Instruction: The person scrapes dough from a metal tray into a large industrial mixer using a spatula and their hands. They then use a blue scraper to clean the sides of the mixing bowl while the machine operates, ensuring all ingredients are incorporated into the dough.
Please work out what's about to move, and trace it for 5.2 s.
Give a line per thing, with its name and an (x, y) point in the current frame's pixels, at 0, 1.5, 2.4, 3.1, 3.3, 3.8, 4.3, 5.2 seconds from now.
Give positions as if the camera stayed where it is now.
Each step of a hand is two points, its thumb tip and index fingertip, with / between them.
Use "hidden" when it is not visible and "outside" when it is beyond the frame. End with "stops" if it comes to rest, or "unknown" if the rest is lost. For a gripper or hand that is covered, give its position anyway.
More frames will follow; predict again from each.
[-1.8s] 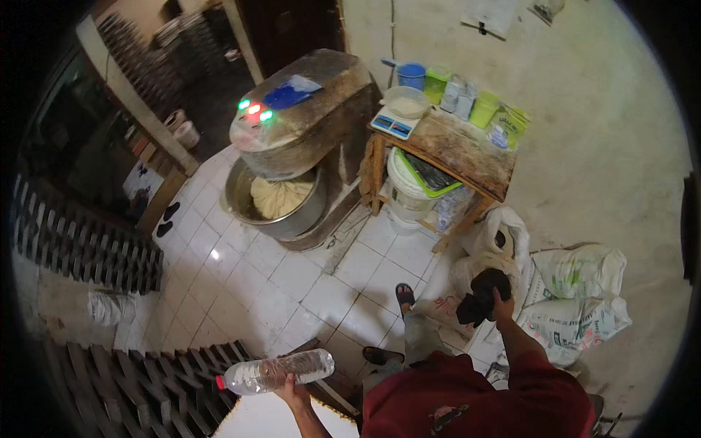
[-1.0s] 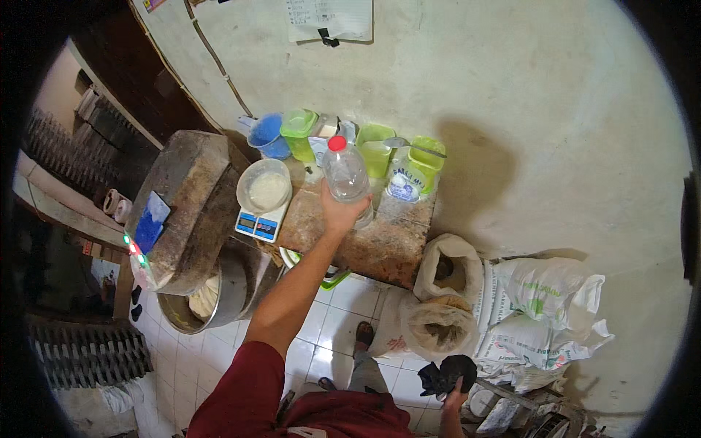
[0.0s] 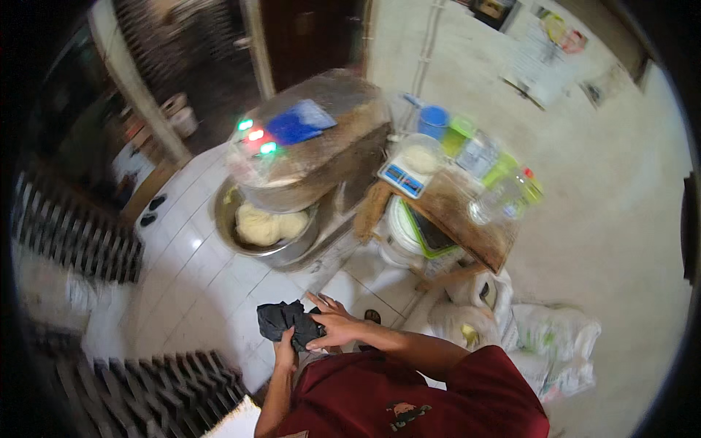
blue plastic dough scraper: (299, 122) (318, 123) (298, 110) (290, 104) (293, 102) (293, 97) (231, 106) (247, 232)
blue plastic dough scraper: hidden hidden hidden hidden hidden (311, 91) (269, 91) hidden
left hand: (292, 327)/(294, 318) (191, 333)/(173, 325) (164, 259)/(158, 249) (158, 231)/(156, 221) (163, 235)/(160, 227) (167, 231)/(165, 223) (162, 252)/(161, 250) (159, 267)/(160, 270)
right hand: (314, 333)/(311, 316) (337, 129)/(355, 131) (290, 131)/(326, 112) (293, 128)/(298, 117) (295, 122)/(296, 115) (318, 93)/(322, 83) (255, 128)/(269, 125) (251, 244)/(251, 239)

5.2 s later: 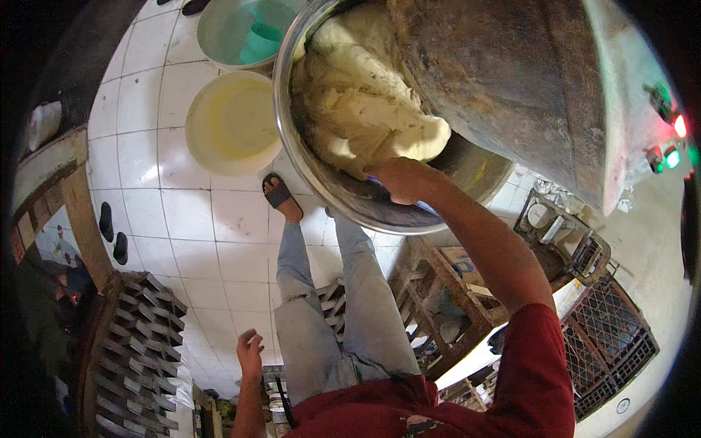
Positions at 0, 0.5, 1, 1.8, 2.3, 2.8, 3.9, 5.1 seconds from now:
blue plastic dough scraper: (403, 195) (409, 204) (410, 206) hidden hidden (461, 185) (401, 222) hidden
left hand: (258, 335)/(255, 330) (261, 303)/(258, 295) (250, 315)/(248, 311) (360, 202)/(312, 176) (369, 203)/(316, 179) (372, 208)/(318, 181) (373, 216)/(323, 190) (360, 200)/(306, 175)
right hand: (392, 192)/(369, 178) (403, 196)/(376, 181) (405, 199)/(385, 190) (408, 192)/(395, 184) (414, 189)/(400, 179) (420, 189)/(415, 184) (412, 199)/(414, 193) (413, 180)/(413, 178)

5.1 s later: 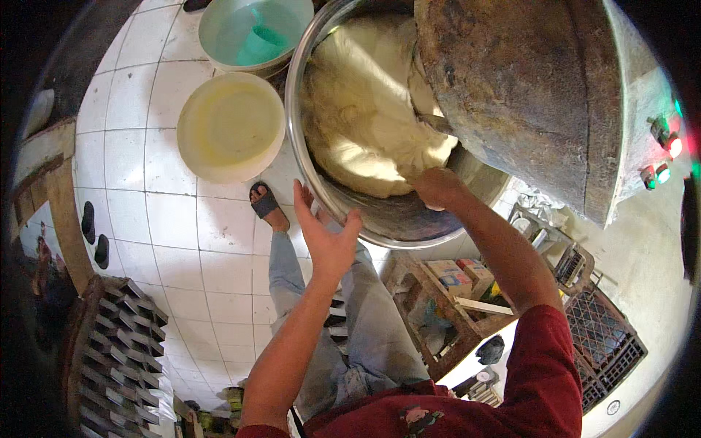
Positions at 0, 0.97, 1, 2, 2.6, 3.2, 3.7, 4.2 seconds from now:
blue plastic dough scraper: hidden (455, 197) (464, 195) (386, 227) (393, 222) (390, 228) (417, 190) (436, 152)
left hand: (352, 211)/(295, 183) (359, 217)/(306, 190) (361, 218)/(310, 191) (363, 219)/(310, 187) (374, 229)/(330, 200) (368, 229)/(324, 197) (368, 226)/(327, 198) (312, 227)/(277, 206)
right hand: (404, 191)/(404, 188) (422, 197)/(414, 193) (417, 198)/(410, 193) (396, 215)/(396, 209) (409, 209)/(411, 206) (410, 205)/(416, 205) (419, 194)/(422, 192) (447, 180)/(437, 156)

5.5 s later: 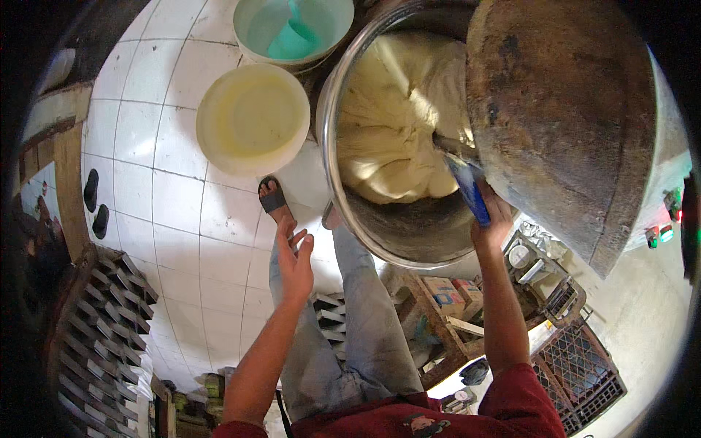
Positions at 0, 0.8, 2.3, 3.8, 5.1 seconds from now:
blue plastic dough scraper: (469, 188) (471, 187) (396, 240) (401, 231) hidden
left hand: (309, 234)/(290, 217) (290, 236)/(274, 223) (290, 246)/(288, 236) (276, 242)/(273, 232) (278, 249)/(278, 239)
right hand: (475, 203)/(474, 178) (470, 207)/(473, 183) (411, 227)/(413, 226) (418, 234)/(420, 228) (419, 224)/(421, 220)

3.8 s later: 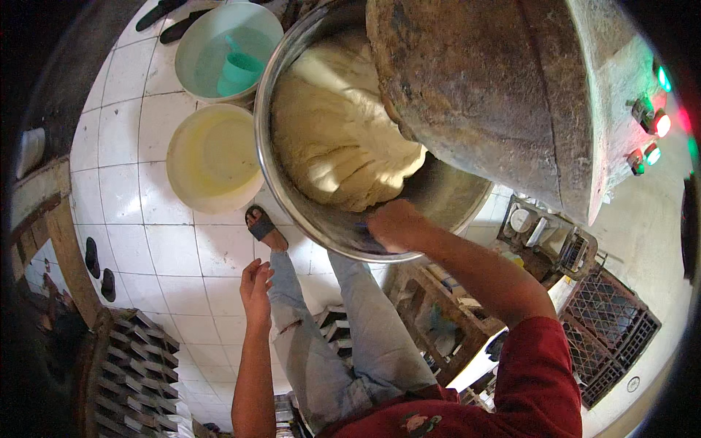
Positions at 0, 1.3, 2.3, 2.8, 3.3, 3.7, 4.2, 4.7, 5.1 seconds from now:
blue plastic dough scraper: (378, 228) hidden (399, 196) (396, 201) (395, 201) (395, 200) (422, 205) (391, 209) (383, 167)
left hand: (262, 267)/(259, 259) (265, 273)/(265, 264) (269, 273)/(267, 262) (273, 272)/(272, 261) (281, 270)/(280, 259) (271, 268)/(271, 258) (259, 263)/(259, 253) (261, 273)/(260, 263) (292, 273)/(288, 262)
right hand: (395, 226)/(396, 219) (394, 216)/(395, 211) (406, 207)/(408, 205) (397, 214)/(399, 210) (388, 218)/(390, 213) (396, 216)/(401, 214) (396, 220)/(400, 219) (416, 229)/(406, 210) (397, 178)/(404, 171)

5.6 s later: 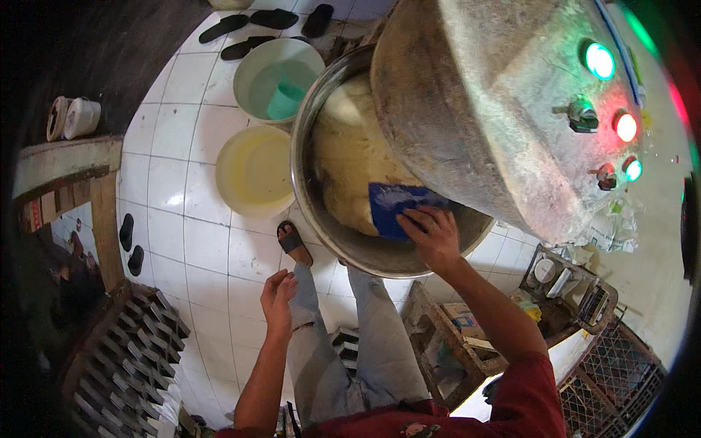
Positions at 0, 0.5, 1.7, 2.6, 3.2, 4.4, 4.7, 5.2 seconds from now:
blue plastic dough scraper: (405, 210) (359, 183) (429, 206) (394, 219) (434, 195) (369, 254) (378, 183) (348, 251)
left hand: (285, 279)/(285, 273) (257, 278)/(260, 273) (253, 271)/(257, 266) (270, 281)/(273, 277) (245, 278)/(250, 274) (286, 275)/(287, 269) (299, 272)/(300, 266) (350, 294)/(350, 277)
right hand: (419, 234)/(408, 216) (370, 199)/(380, 195) (443, 228)/(446, 215) (419, 240)/(404, 217) (440, 225)/(435, 200) (384, 265)/(388, 239) (383, 199)/(393, 199) (382, 280)/(366, 256)

